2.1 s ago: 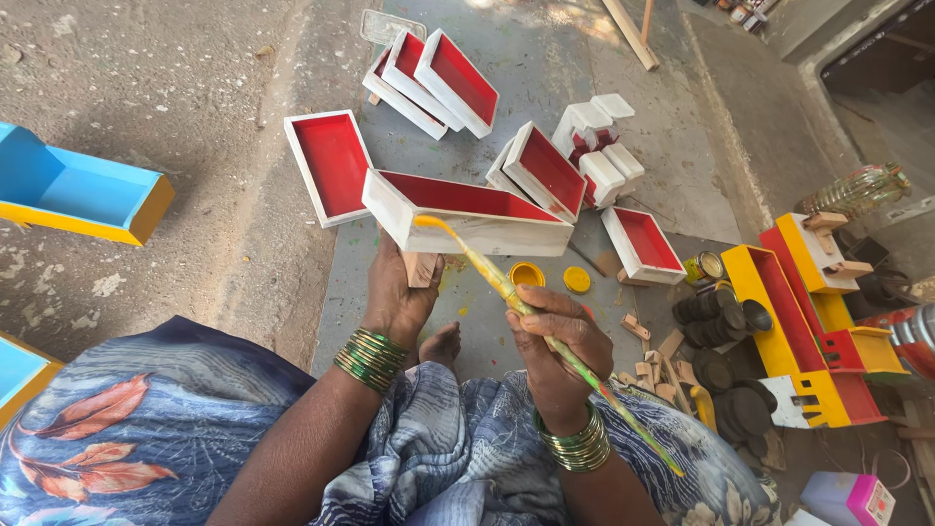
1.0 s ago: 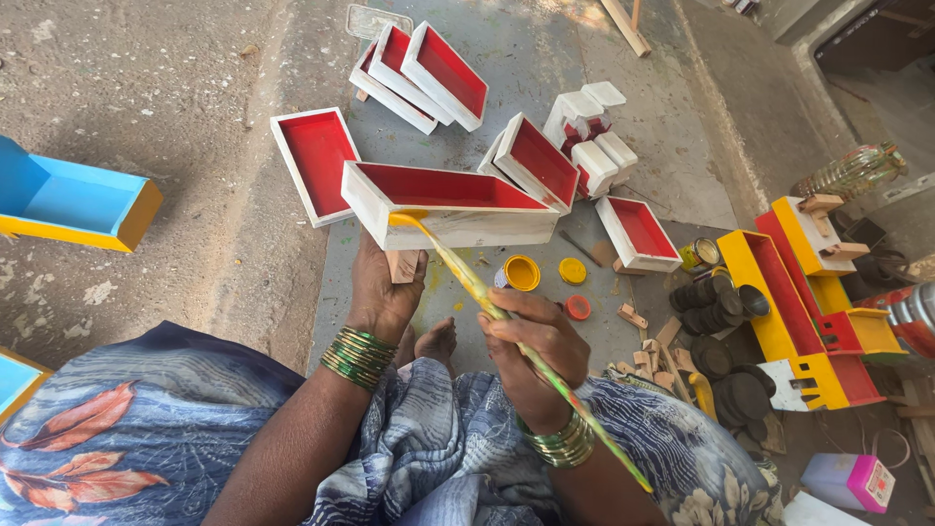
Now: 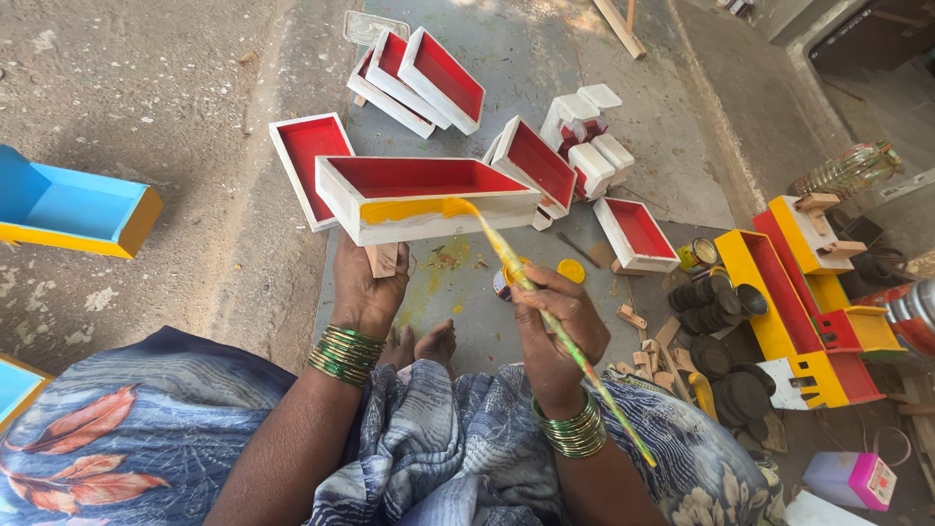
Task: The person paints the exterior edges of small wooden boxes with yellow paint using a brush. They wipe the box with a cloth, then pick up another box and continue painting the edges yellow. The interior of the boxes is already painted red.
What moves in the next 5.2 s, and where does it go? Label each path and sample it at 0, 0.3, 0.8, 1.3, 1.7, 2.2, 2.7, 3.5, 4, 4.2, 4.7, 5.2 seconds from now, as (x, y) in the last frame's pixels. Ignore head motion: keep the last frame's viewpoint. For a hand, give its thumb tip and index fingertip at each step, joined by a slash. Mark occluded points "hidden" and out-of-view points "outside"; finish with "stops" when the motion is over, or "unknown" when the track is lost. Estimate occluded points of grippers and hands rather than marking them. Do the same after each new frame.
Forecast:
white wooden box with red interior and wood block underneath: (421, 200) (407, 192) (415, 201) (408, 196) (416, 197) (421, 197) (422, 198) (365, 190) (360, 193) (360, 194) (361, 192) (411, 199)
long yellow-green paintbrush: (555, 329) (546, 336) (441, 383) (534, 334) (514, 353) (521, 353) (517, 349) (570, 257) (544, 274) (542, 277) (565, 269) (634, 239)
left hand: (349, 216)/(377, 209) (333, 208)/(363, 200) (342, 212)/(377, 209) (331, 211)/(363, 201) (340, 213)/(371, 203) (346, 210)/(382, 206) (346, 213)/(381, 207) (297, 203)/(329, 195) (293, 203)/(325, 195) (296, 204)/(325, 195) (302, 201)/(332, 197) (336, 214)/(367, 205)
right hand: (513, 291)/(528, 292) (507, 295)/(523, 297) (405, 359)/(415, 360) (494, 293)/(507, 295) (468, 328)/(489, 331) (475, 325)/(494, 331) (473, 326)/(492, 336) (547, 254)/(550, 250) (527, 274)/(532, 270) (531, 275)/(531, 273) (555, 274)/(554, 271) (625, 235)/(646, 234)

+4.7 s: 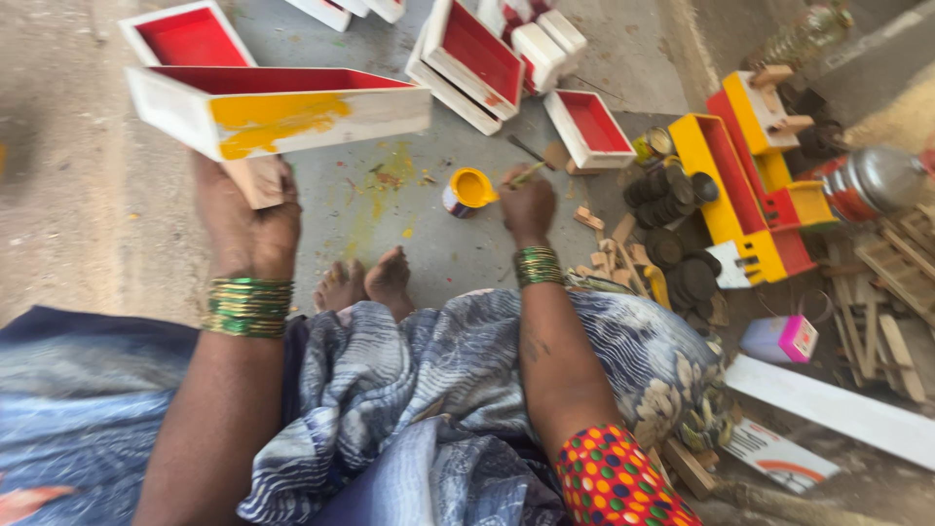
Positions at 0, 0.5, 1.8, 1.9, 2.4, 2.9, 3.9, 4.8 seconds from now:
white wooden box with red interior and wood block underneath: (273, 111) (337, 113) (347, 121) (344, 120) (347, 120) (342, 118) (337, 118) (327, 113)
long yellow-green paintbrush: (520, 177) (590, 138) (482, 227) (497, 224) (492, 227) (489, 231) (474, 241) (500, 222)
left hand: (200, 129)/(238, 120) (248, 141)/(286, 126) (259, 145)/(294, 134) (258, 145)/(293, 134) (259, 145)/(294, 134) (252, 144)/(289, 129) (248, 142)/(282, 130) (238, 142)/(271, 128)
right hand: (510, 183)/(509, 181) (580, 134)/(603, 130) (430, 202)/(451, 206) (441, 198)/(463, 202) (435, 202)/(458, 204) (430, 205)/(454, 210) (416, 218)/(442, 221) (443, 188)/(465, 193)

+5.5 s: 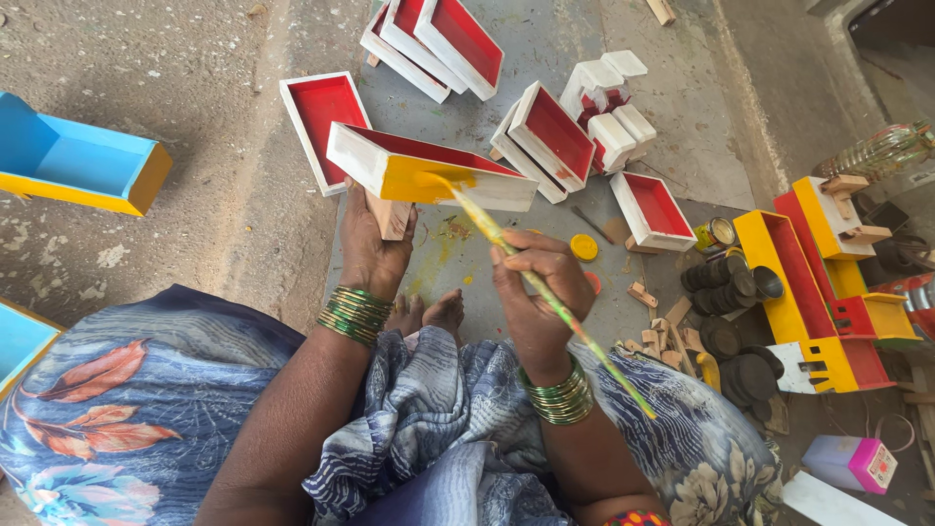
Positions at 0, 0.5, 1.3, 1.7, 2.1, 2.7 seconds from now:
white wooden box with red interior and wood block underneath: (425, 168) (417, 165) (402, 156) (397, 152) (397, 155) (409, 160)
long yellow-green paintbrush: (542, 288) (532, 290) (538, 283) (574, 277) (552, 274) (523, 301)
left hand: (348, 180)/(380, 172) (339, 178)/(370, 169) (322, 173)/(349, 164) (320, 176)/(346, 168) (321, 175)/(345, 168) (332, 177)/(355, 168)
right hand: (494, 250)/(515, 259) (483, 252)/(503, 257) (491, 249)/(511, 254) (521, 240)/(543, 247) (503, 238)/(519, 243) (476, 254)/(491, 258)

